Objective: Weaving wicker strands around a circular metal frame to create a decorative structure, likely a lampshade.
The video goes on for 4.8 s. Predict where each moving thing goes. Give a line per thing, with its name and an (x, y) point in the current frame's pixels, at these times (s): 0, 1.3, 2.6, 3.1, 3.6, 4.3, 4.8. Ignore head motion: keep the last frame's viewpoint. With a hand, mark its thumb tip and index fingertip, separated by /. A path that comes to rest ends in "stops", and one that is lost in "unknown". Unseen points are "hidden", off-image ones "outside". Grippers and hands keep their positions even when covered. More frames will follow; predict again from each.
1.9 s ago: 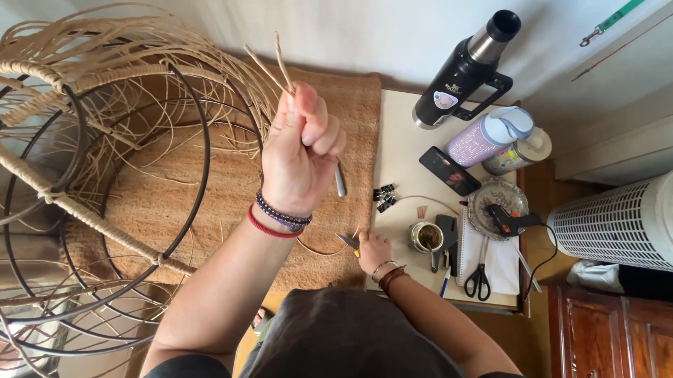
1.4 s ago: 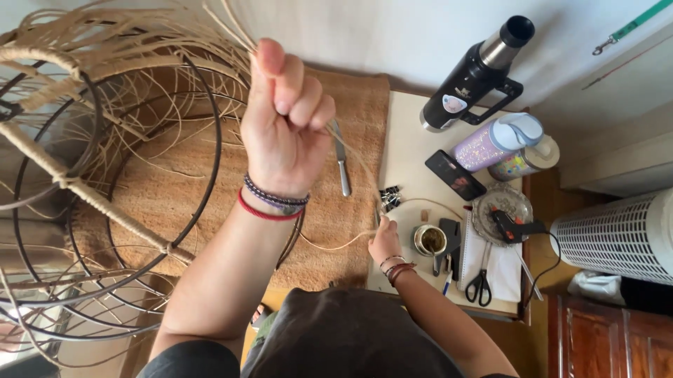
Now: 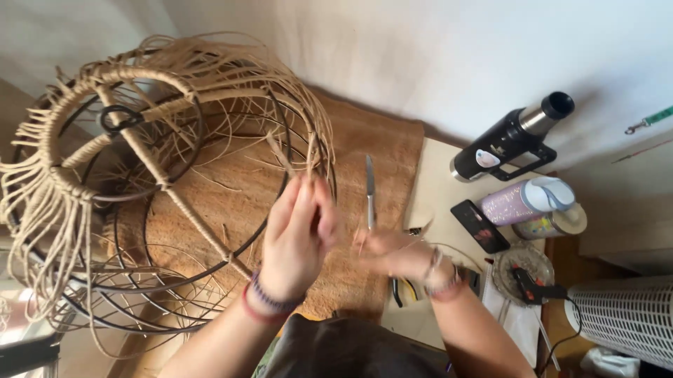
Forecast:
long tan wicker strand: (313, 178) (125, 366) (158, 367) (137, 341) (156, 352) (156, 354) (161, 348)
left hand: (299, 179)/(315, 209) outside/(167, 371) outside/(144, 364) (68, 363)/(73, 342) (104, 377)/(110, 367) outside/(128, 352) (138, 349)/(147, 351)
right hand: (356, 256)/(358, 255) outside (172, 375)/outside (209, 345)/(208, 344) (215, 343)/(227, 356) (206, 346)/(224, 361) (189, 349)/(187, 329)

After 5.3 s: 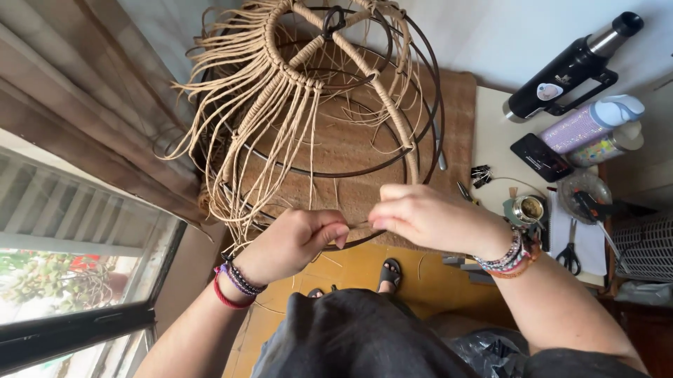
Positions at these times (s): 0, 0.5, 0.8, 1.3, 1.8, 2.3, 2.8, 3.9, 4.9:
long tan wicker strand: (360, 228) (354, 231) (357, 231) (356, 177) (358, 124) (392, 125) (365, 126) (354, 127) (369, 116)
left hand: (345, 226)/(341, 242) (339, 224)/(341, 233) (343, 231)/(345, 245) (342, 188)/(357, 209) (356, 130)/(373, 130) (345, 92)/(329, 75) (357, 122)/(370, 146) (364, 123)/(365, 130) (350, 132)/(348, 135)
right hand: (377, 223)/(377, 227) (375, 227)/(376, 229) (381, 222)/(363, 231) (416, 141)/(380, 149) (370, 164)/(367, 163) (405, 125)/(400, 153) (374, 109)/(376, 138) (369, 142)/(361, 123) (355, 131)/(368, 142)

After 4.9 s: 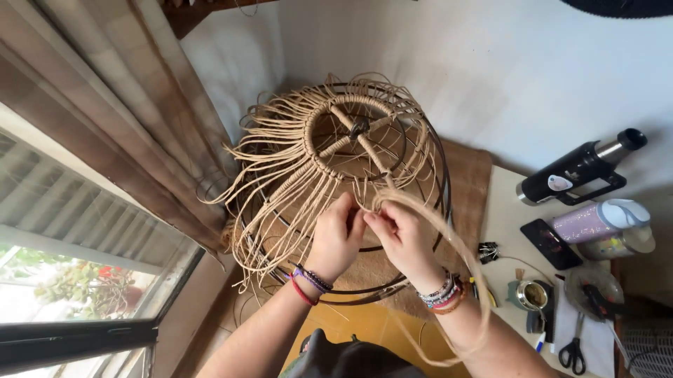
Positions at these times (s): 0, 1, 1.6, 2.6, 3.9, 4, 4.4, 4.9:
long tan wicker strand: (379, 202) (352, 245) (350, 246) (360, 242) (346, 235) (346, 236) (335, 226) (330, 224)
left hand: (362, 211)/(360, 213) (367, 214)/(369, 219) (356, 209)/(367, 215) (357, 209)/(363, 218) (339, 258)/(350, 266) (341, 255)/(351, 266) (325, 244)/(341, 259) (320, 252)/(325, 227)
right hand: (364, 216)/(375, 224) (389, 292)/(382, 298) (367, 283)/(364, 269) (356, 225)/(356, 236) (346, 191)/(365, 179) (346, 188)/(365, 180) (357, 186)/(363, 181) (351, 184)/(360, 180)

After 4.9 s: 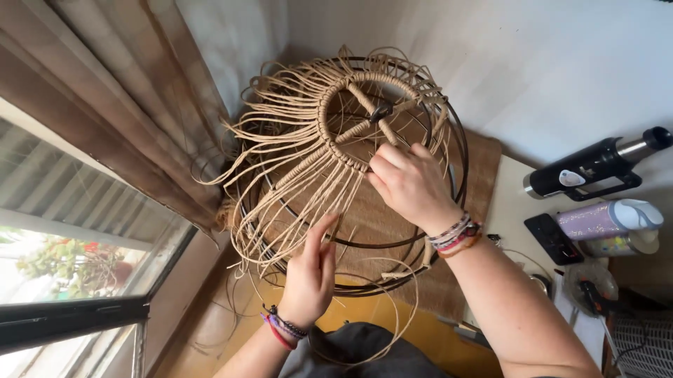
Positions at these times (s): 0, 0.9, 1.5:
left hand: (329, 245)/(336, 219) (309, 265)/(331, 223) (342, 237)/(342, 193)
right hand: (365, 172)/(374, 168) (354, 178)/(380, 176) (351, 171)/(361, 159)

